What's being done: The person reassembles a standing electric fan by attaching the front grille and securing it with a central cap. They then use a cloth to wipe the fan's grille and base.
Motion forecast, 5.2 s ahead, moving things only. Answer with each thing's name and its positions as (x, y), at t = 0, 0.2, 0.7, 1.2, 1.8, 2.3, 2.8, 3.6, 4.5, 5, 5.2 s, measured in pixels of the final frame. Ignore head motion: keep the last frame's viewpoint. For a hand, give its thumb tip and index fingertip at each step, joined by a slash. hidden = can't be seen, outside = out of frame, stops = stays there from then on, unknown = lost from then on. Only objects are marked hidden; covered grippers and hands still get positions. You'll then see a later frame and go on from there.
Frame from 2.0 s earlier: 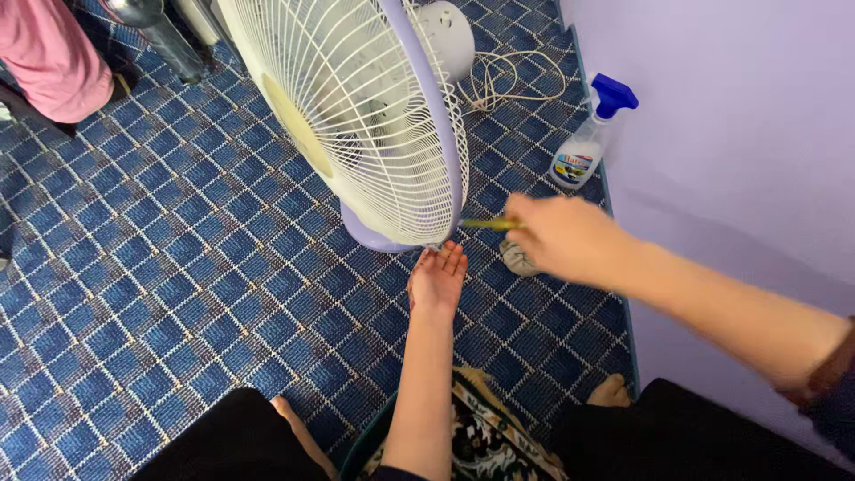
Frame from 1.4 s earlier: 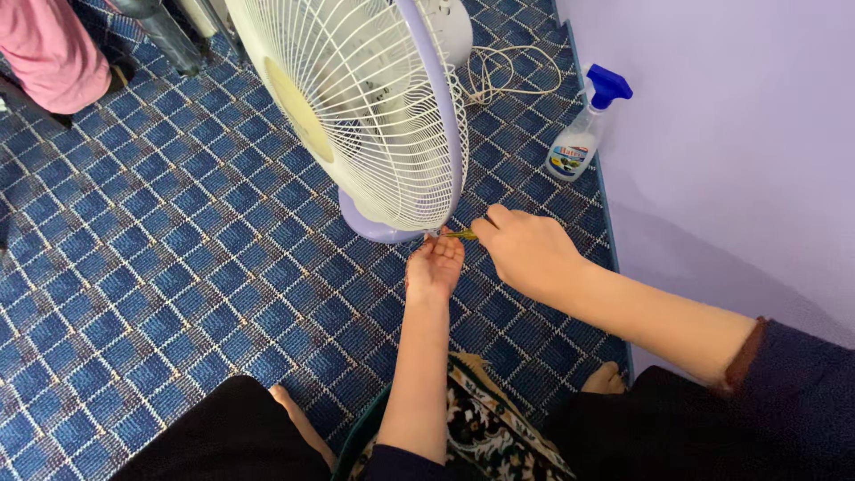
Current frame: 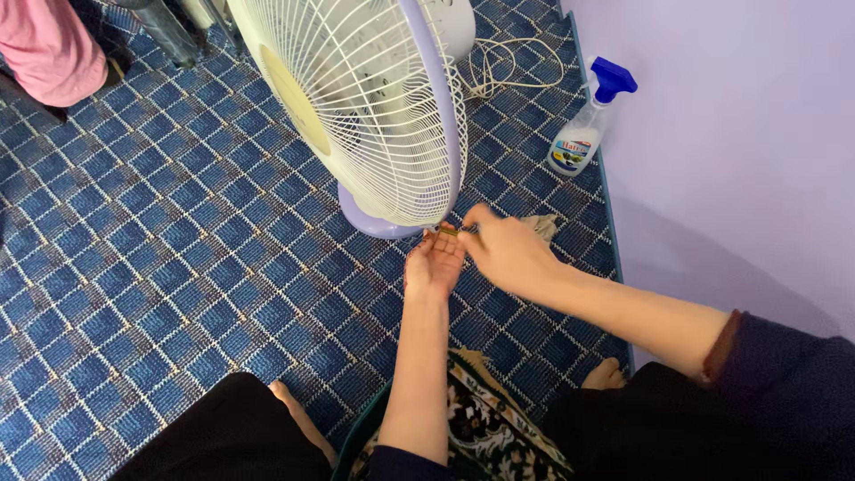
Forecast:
yellow screwdriver: (464, 232) (468, 234) (466, 233) (445, 228) (440, 228) (439, 230) (465, 236) (461, 231) (440, 229) (460, 233) (460, 229)
right hand: (468, 237)/(476, 227) (469, 245)/(478, 221) (473, 221)/(482, 241) (466, 242)/(457, 224) (463, 248)/(450, 224) (475, 253)/(460, 227) (459, 235)/(485, 230) (477, 245)/(476, 214) (462, 239)/(452, 222) (468, 232)/(490, 235) (482, 242)/(477, 224)

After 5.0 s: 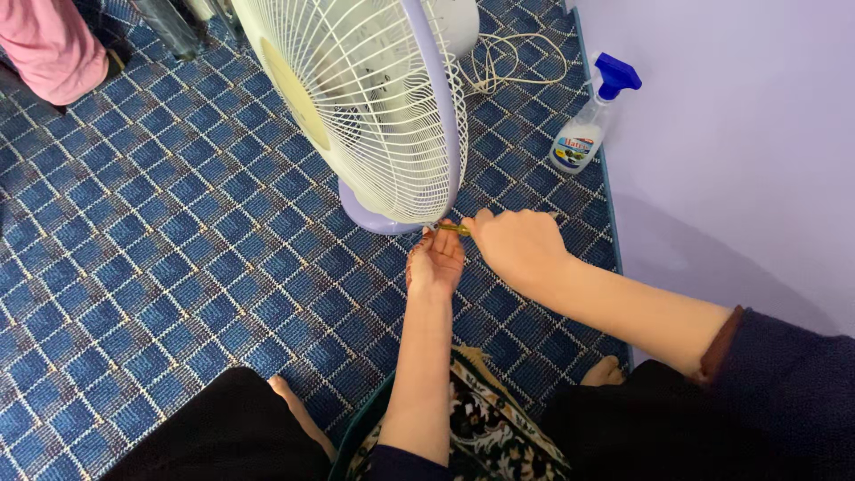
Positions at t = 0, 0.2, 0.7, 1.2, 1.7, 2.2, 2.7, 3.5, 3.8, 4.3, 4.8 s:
right hand: (468, 228)/(491, 230) (483, 238)/(477, 219) (479, 229)/(502, 215) (477, 223)/(492, 218) (466, 237)/(492, 236) (477, 243)/(476, 228) (480, 248)/(470, 233) (481, 241)/(473, 225) (476, 221)/(496, 231) (466, 240)/(492, 238) (484, 241)/(469, 216)

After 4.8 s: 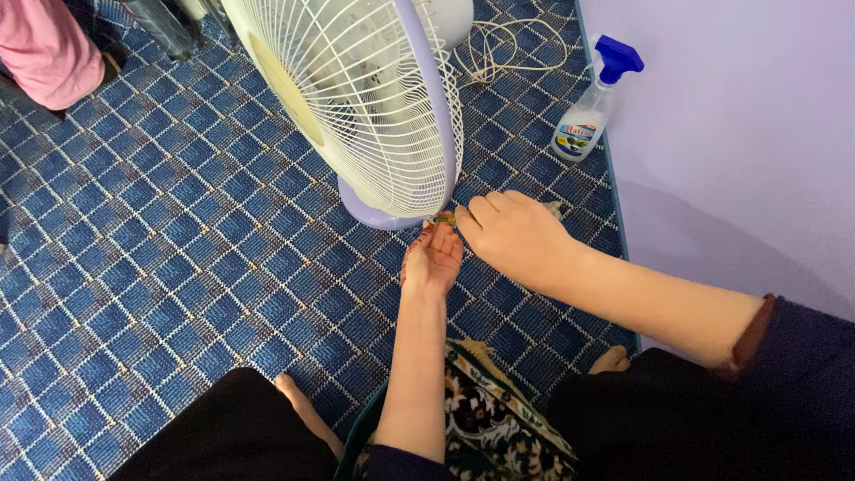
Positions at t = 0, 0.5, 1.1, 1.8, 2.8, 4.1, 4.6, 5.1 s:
yellow screwdriver: (450, 219) (451, 217) (461, 221) (473, 227) (470, 218) (451, 223) (453, 221) (459, 228)
left hand: (427, 226)/(434, 218) (430, 226)/(439, 219) (428, 225)/(436, 215) (428, 224)/(438, 213) (432, 222)/(448, 210) (431, 226)/(450, 209) (435, 223)/(454, 208) (432, 225)/(447, 211)
right hand: (483, 235)/(468, 211) (483, 233)/(468, 214) (469, 228)/(487, 222) (477, 236)/(476, 216) (479, 226)/(473, 216) (477, 239)/(460, 217) (492, 243)/(476, 219) (469, 240)/(460, 222)

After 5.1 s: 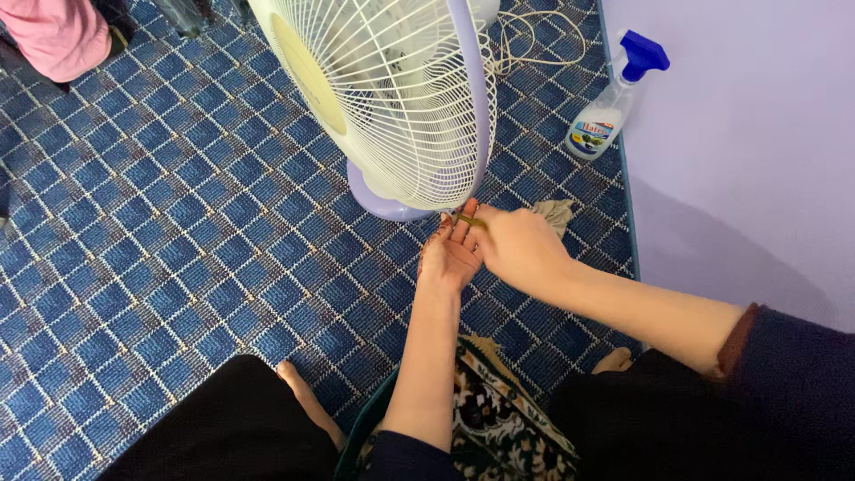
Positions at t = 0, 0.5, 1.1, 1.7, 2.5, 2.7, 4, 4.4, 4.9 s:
white and purple electric fan: (390, 76) (385, 80) (387, 79) (389, 81) (381, 79) (379, 78) (395, 36) (398, 25) (405, 22)
yellow screwdriver: (474, 222) (479, 224) (482, 213) (483, 223) (501, 279) stops
beige cleaning cloth: (552, 216) (552, 216) (552, 216) (552, 216) (538, 203) (538, 198) (533, 159) (571, 103) outside
left hand: (444, 218)/(459, 204) (442, 215)/(459, 203) (444, 215)/(455, 210) (442, 216)/(459, 204) (442, 223)/(445, 220) (445, 225)/(447, 223) outside outside outside
right hand: (483, 234)/(474, 216) (499, 247)/(483, 232) (486, 205)/(479, 211) (477, 219)/(472, 211) (547, 240)/(542, 216) (536, 248)/(525, 211) (497, 205)/(503, 184) (516, 180)/(534, 149) outside

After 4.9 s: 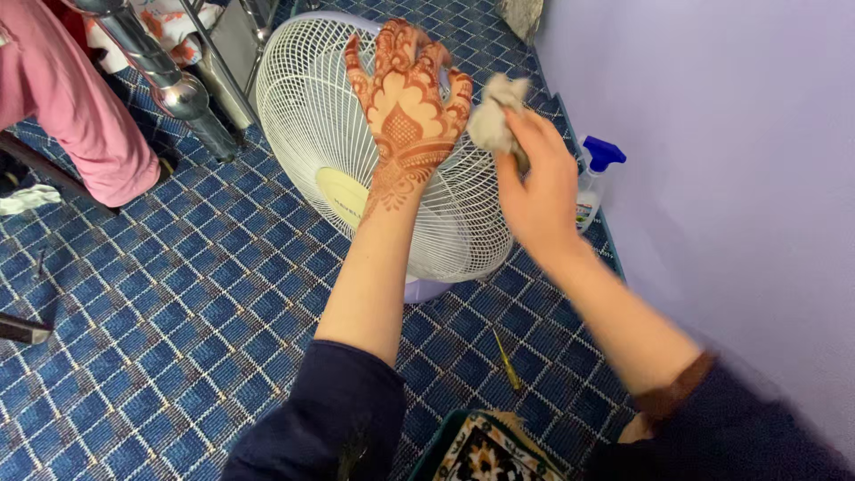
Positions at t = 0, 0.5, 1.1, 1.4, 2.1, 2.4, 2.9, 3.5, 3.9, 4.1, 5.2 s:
white and purple electric fan: (390, 167) (388, 182) (381, 181) (383, 179) (382, 161) (380, 166) (387, 173) (457, 150) (455, 126) stops
beige cleaning cloth: (496, 115) (454, 201) (425, 173) (385, 250) (456, 143) (434, 126) (462, 102) (584, 42) (590, 68) (563, 110) (463, 160)
left hand: (460, 77)/(442, 63) (423, 69)/(400, 45) (417, 92)/(383, 37) (426, 93)/(388, 43) (302, 225)/(273, 217) (394, 314)/(354, 266) (397, 287)/(373, 264) (474, 319)/(429, 278) (358, 277)/(324, 266) (339, 145)/(259, 52) (372, 143)/(337, 74)
right hand: (504, 149)/(510, 114) (477, 240)/(455, 221) (424, 228)/(396, 188) (406, 265)/(395, 255) (440, 220)/(461, 141) (442, 226)/(460, 151) (481, 226)/(488, 142) (578, 152)/(590, 67) (568, 145)/(596, 82) (561, 179)/(546, 137) (465, 216)/(464, 195)

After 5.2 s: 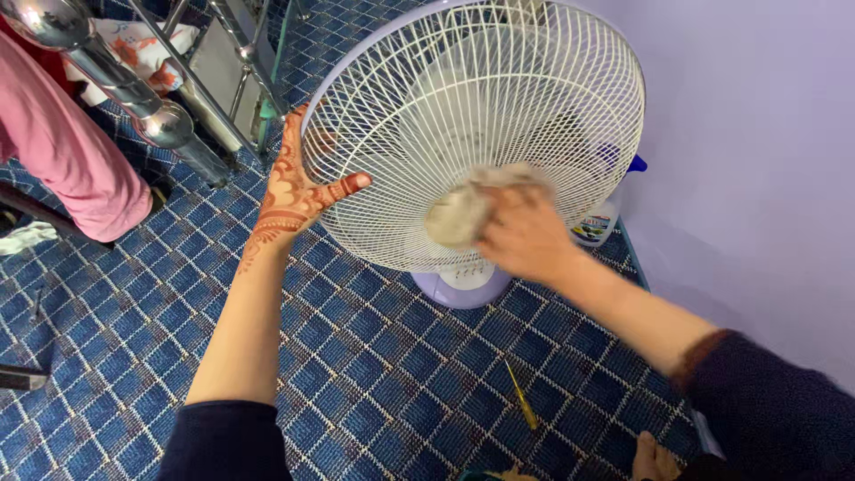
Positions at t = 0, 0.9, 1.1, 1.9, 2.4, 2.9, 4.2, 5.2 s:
beige cleaning cloth: (478, 204) (487, 226) (516, 101) (477, 108) (430, 134) (470, 229) (549, 220) (573, 146)
left hand: (371, 186)/(325, 107) (380, 192)/(329, 106) (385, 191)/(334, 103) (360, 80)/(331, 64) (340, 85)/(338, 108) (337, 90)/(334, 114) (332, 85)/(333, 111) (328, 81)/(334, 106)
right hand: (482, 247)/(479, 224) (494, 250)/(497, 234) (505, 148)/(522, 121) (435, 159)/(435, 108) (418, 187)/(407, 139) (465, 255)/(449, 227) (536, 236)/(532, 195) (523, 184)/(543, 134)

